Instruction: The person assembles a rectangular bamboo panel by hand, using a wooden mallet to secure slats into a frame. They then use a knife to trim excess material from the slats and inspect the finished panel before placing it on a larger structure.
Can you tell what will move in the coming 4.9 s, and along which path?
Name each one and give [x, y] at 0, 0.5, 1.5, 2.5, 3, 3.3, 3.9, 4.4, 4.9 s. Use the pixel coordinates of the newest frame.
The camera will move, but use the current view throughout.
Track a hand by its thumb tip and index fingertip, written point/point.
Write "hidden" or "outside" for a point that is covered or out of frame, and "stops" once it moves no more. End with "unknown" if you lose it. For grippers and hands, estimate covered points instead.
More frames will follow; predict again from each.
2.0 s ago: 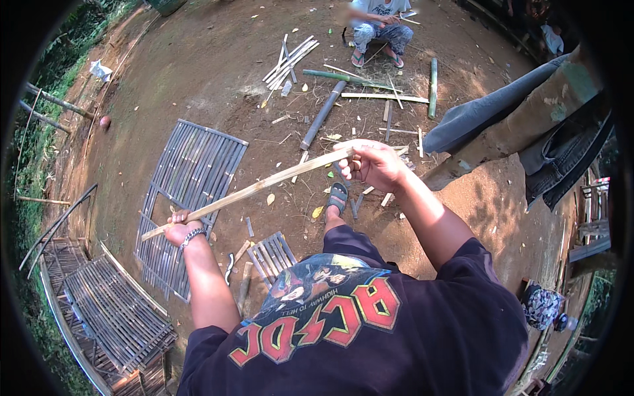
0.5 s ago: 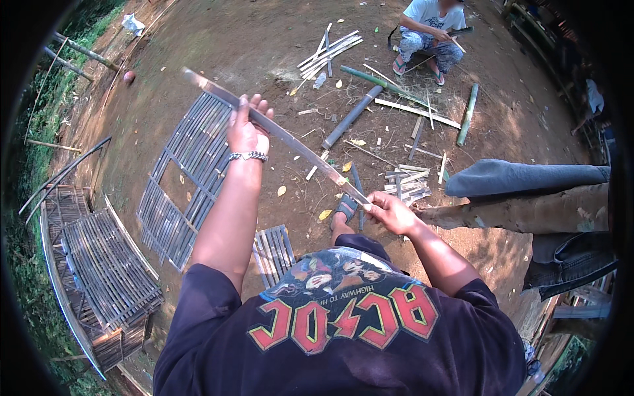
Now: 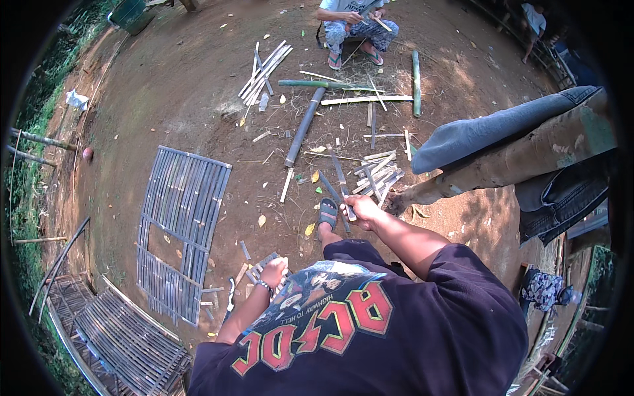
long bamboo slat, pale inside with a grey back: [341, 181] [368, 134] [330, 137] [330, 137] hidden hidden hidden hidden hidden
left hand: [282, 264]/[284, 261] [240, 276]/[238, 273] [251, 203]/[251, 205] [387, 254]/[380, 245] [461, 341]/[460, 331] [450, 338]/[449, 329] [477, 369]/[476, 362] outside/[457, 395] [471, 392]/[472, 388]
right hand: [344, 198]/[341, 201] [357, 164]/[357, 165] [365, 272]/[366, 273] [425, 381]/[425, 377] unknown

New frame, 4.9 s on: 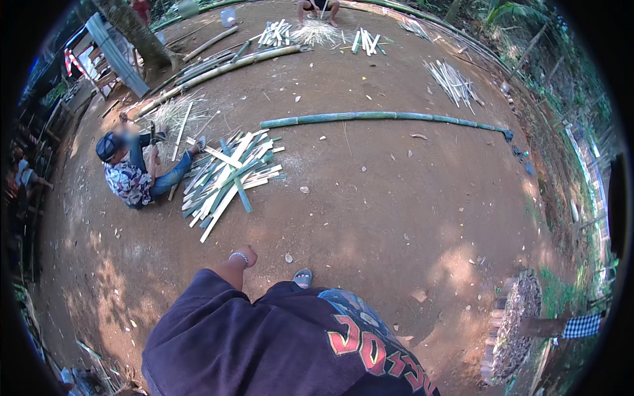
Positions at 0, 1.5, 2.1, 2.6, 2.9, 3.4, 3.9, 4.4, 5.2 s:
left hand: [264, 255]/[258, 255] [426, 83]/[420, 85] [432, 113]/[428, 116] [470, 78]/[467, 80] [464, 89]/[460, 89] [474, 87]/[471, 89] [458, 71]/[455, 73] [480, 89]/[479, 93] [492, 99]/[488, 99]
right hand: [395, 333]/[399, 331] [477, 199]/[477, 204] [513, 148]/[513, 148] [514, 141]/[512, 143] [513, 144]/[511, 144] [519, 121]/[521, 123] [503, 93]/[502, 95] [496, 102]/[497, 104] [478, 101]/[479, 102]

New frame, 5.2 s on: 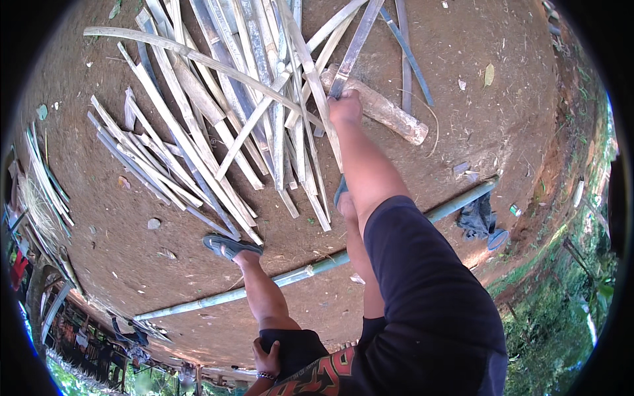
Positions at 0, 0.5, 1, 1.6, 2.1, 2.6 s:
wide grey-brown bamboo slat: [362, 35] [372, 38] [322, 29] [300, 56] [348, 170] [384, 324]
left hand: [278, 344]/[261, 339] [270, 346]/[256, 340] [268, 343]/[256, 338] [267, 309]/[256, 300] [290, 313]/[289, 318] [304, 381]/[307, 371]
right hand: [330, 100]/[343, 96] [353, 88]/[363, 91] [348, 102]/[360, 98] [299, 145]/[301, 148] [292, 260]/[290, 263] [489, 148]/[472, 136]

